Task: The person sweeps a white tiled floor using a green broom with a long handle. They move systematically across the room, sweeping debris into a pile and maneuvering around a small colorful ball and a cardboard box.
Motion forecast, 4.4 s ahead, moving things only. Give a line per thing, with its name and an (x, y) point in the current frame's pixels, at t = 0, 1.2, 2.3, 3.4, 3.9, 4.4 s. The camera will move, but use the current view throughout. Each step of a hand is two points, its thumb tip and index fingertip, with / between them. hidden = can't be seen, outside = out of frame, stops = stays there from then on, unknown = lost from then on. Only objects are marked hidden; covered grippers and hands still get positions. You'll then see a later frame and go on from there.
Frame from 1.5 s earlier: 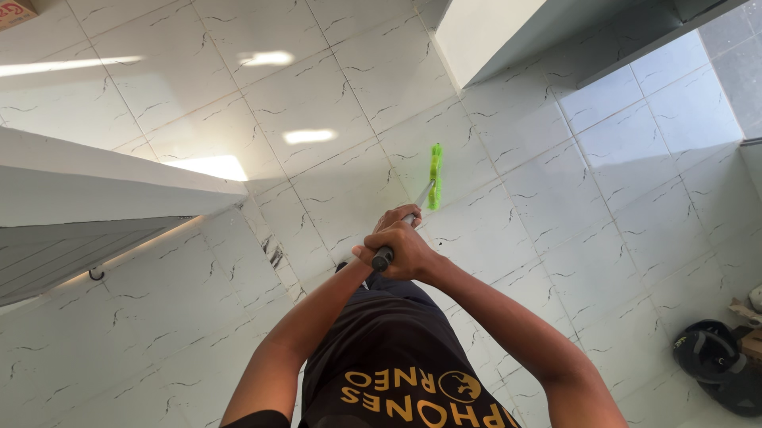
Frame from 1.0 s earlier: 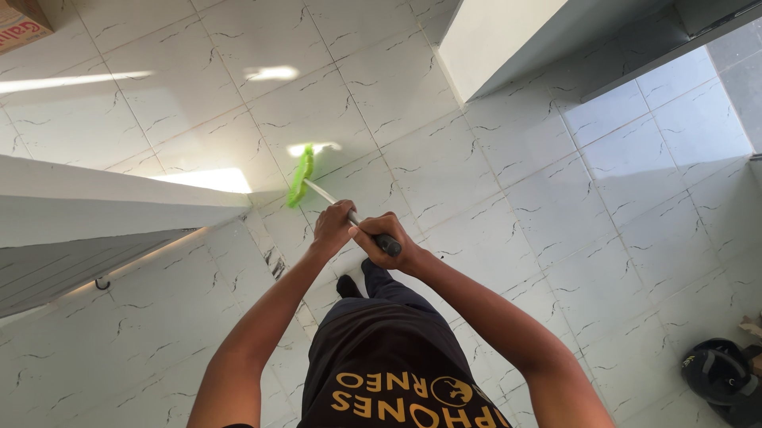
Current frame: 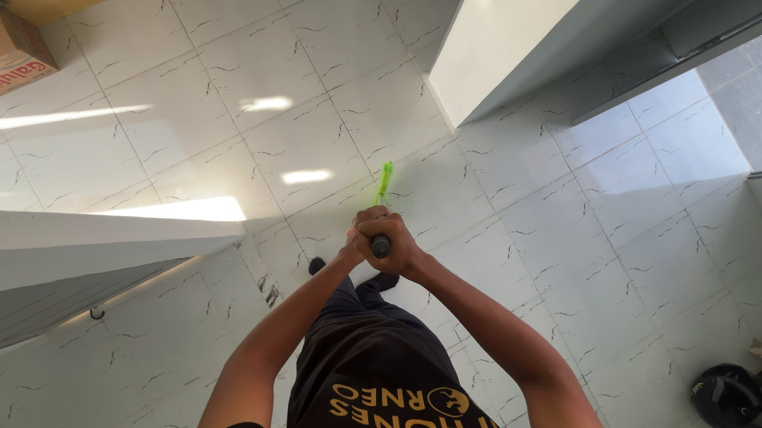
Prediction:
green broom with long gray handle: (383, 190) (371, 156) (323, 104) outside outside outside
left hand: (391, 227)/(388, 225) (363, 182)/(361, 182) (329, 141)/(333, 145) (240, 49)/(239, 28) (296, 24)/(297, 22) (312, 32)/(313, 30)
right hand: (353, 232)/(372, 249) (284, 152)/(307, 167) (251, 110)/(274, 122) (196, 24)/(217, 30) outside outside

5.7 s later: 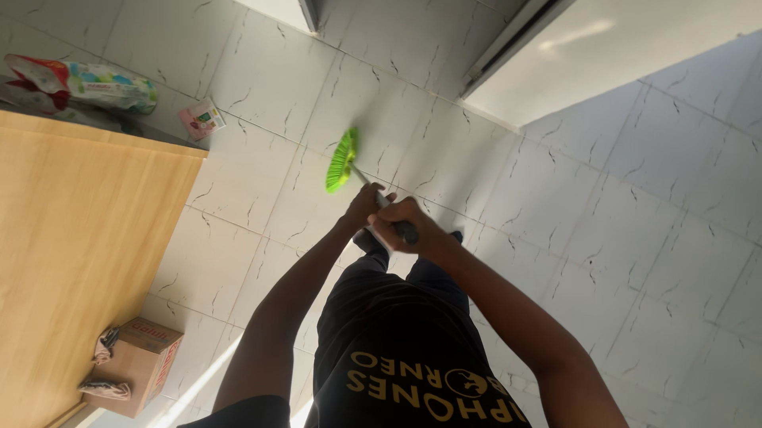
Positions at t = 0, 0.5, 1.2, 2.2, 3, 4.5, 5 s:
green broom with long gray handle: (351, 165) (478, 199) (311, 115) (366, 0) (440, 11) outside outside
left hand: (394, 207)/(384, 186) (455, 209)/(463, 208) (362, 164)/(346, 154) (397, 81)/(392, 79) (448, 82)/(448, 74) (469, 0)/outside outside
right hand: (375, 222)/(395, 235) (389, 225)/(411, 236) (339, 208)/(367, 214) (376, 58)/(395, 72) (444, 11)/(463, 30) outside outside

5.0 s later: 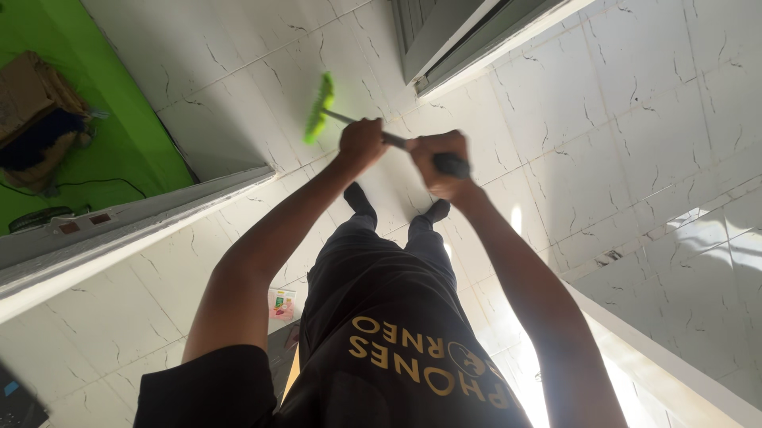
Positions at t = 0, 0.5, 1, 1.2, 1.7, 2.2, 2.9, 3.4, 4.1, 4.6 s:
green broom with long gray handle: (325, 112) (387, 133) (474, 122) (440, 125) (443, 142) (530, 141) (540, 159) (560, 152) (656, 134) (743, 99)
left hand: (390, 145)/(377, 136) (424, 178)/(418, 165) (487, 159)/(477, 149) (453, 161)/(442, 148) (444, 182)/(445, 175) (485, 147)/(501, 143) (538, 232)/(515, 240) (599, 213)/(577, 211) (689, 191)/(670, 192) (707, 200)/(691, 202)
right hand: (414, 143)/(416, 160) (437, 184)/(444, 202) (506, 149)/(531, 179) (490, 153)/(518, 180) (463, 189)/(483, 204) (500, 174)/(502, 183) (449, 168)/(453, 189) (492, 188)/(495, 186) (569, 158)/(567, 155) (608, 141)/(608, 146)

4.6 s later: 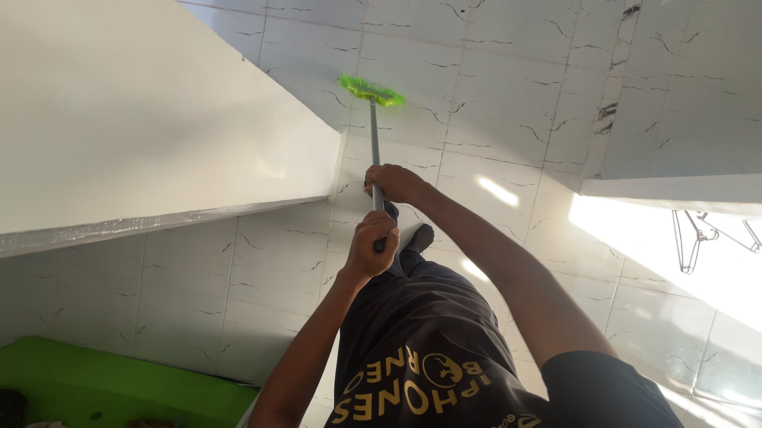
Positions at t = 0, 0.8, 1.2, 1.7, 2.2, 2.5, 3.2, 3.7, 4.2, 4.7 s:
green broom with long gray handle: (373, 107) (496, 188) (442, 107) (484, 62) (499, 101) (433, 39) outside outside outside outside
left hand: (396, 229)/(390, 241) (449, 205)/(444, 219) (461, 178)/(438, 191) (463, 92)/(425, 92) (477, 118)/(459, 128) (453, 62)/(445, 66) (477, 23)/(453, 35) (496, 46)/(484, 53) outside outside
right hand: (365, 192)/(374, 189) (441, 220)/(446, 211) (415, 153)/(420, 155) (429, 124)/(440, 126) (455, 151)/(458, 150) (415, 91)/(423, 82) (445, 70)/(454, 74) (460, 74)/(460, 79) (438, 0)/(446, 5) (521, 72)/(533, 75)

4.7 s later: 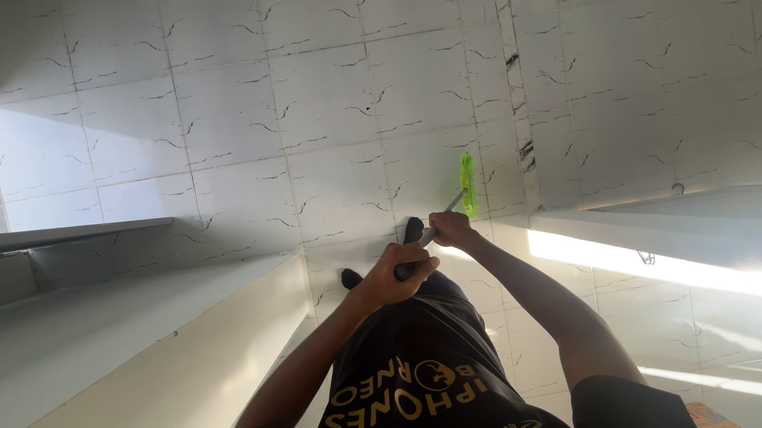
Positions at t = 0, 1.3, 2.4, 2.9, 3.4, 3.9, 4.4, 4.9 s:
green broom with long gray handle: (464, 190) (455, 109) (281, 1) outside outside outside outside outside
left hand: (438, 262)/(422, 275) (488, 192)/(469, 204) (409, 35)/(389, 56) (417, 14)/(402, 38) outside/(397, 13) outside outside outside
right hand: (425, 233)/(437, 230) (431, 175)/(440, 170) (321, 82)/(328, 86) (402, 85)/(413, 83) (365, 65)/(373, 68) (363, 6)/(364, 3) (451, 13)/(450, 13) (382, 18)/(381, 20)

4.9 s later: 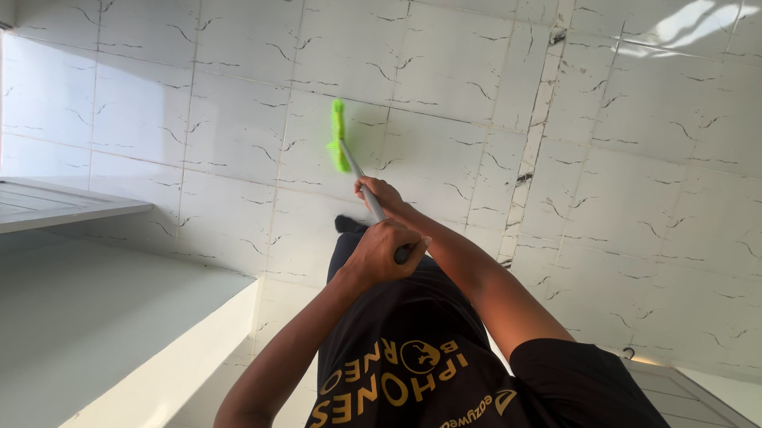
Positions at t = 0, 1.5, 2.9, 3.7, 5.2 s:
green broom with long gray handle: (342, 144) (307, 1) outside outside outside
left hand: (426, 241)/(406, 257) (418, 52)/(406, 72) outside outside outside
right hand: (359, 196)/(358, 197) (342, 85)/(353, 89) (358, 23)/(371, 24) (395, 9)/(403, 20) outside

